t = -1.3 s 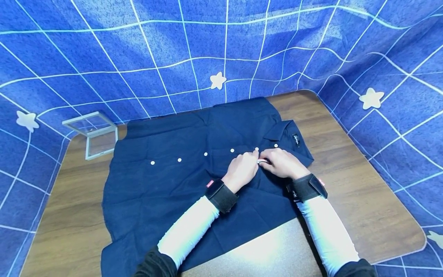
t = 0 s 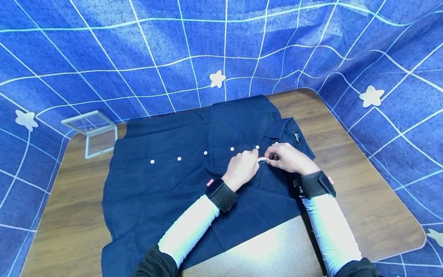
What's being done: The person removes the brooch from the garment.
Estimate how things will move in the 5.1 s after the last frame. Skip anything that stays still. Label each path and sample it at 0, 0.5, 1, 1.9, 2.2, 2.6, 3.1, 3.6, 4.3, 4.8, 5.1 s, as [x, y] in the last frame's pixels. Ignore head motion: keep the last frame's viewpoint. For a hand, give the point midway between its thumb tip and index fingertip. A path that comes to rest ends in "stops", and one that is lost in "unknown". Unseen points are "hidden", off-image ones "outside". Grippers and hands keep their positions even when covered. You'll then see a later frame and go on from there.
round red brooch: [263, 159] [262, 160] [264, 159] [269, 157] [266, 156] [249, 155] [210, 155] [189, 161] [190, 162] [185, 158] [177, 151]
left hand: [252, 156] [253, 159] [253, 160] [252, 161] [247, 161] [223, 155] [178, 153] [169, 159] [177, 166] [172, 160] [164, 153]
right hand: [263, 161] [263, 160] [266, 159] [272, 156] [268, 156] [250, 155] [211, 155] [191, 162] [190, 163] [192, 160] [191, 159]

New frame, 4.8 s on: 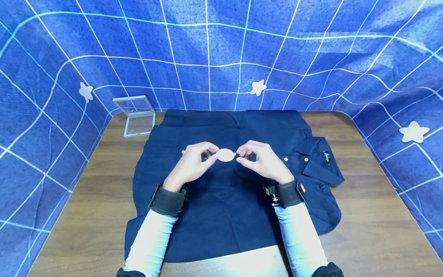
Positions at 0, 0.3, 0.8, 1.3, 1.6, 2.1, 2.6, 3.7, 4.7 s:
round red brooch: [226, 155] [222, 147] [227, 150] [230, 149] [231, 149] [232, 150] [233, 151] [233, 151] [223, 143]
left hand: [214, 154] [211, 147] [214, 145] [217, 145] [218, 146] [220, 147] [221, 148] [220, 148] [213, 143]
right hand: [232, 158] [232, 157] [228, 148] [226, 147] [226, 148] [228, 150] [227, 149] [227, 148] [232, 149]

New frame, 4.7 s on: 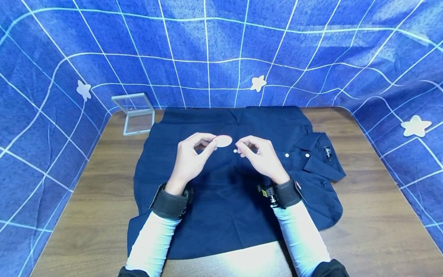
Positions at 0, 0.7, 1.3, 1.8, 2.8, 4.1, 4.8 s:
round red brooch: [223, 141] [228, 145] [232, 147] [234, 146] [222, 146] [147, 121] [141, 118]
left hand: [213, 140] [217, 145] [223, 151] [218, 146] [212, 144] [138, 123] [133, 120]
right hand: [233, 146] [232, 145] [235, 146] [237, 144] [231, 147] [183, 166] [183, 173]

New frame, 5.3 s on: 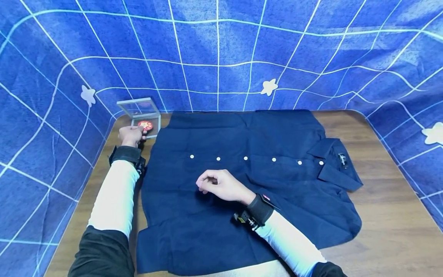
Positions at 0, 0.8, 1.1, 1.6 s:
left hand: [139, 128] [141, 130] [141, 131] [158, 119]
right hand: [195, 185] [197, 184] [199, 184] [207, 174]

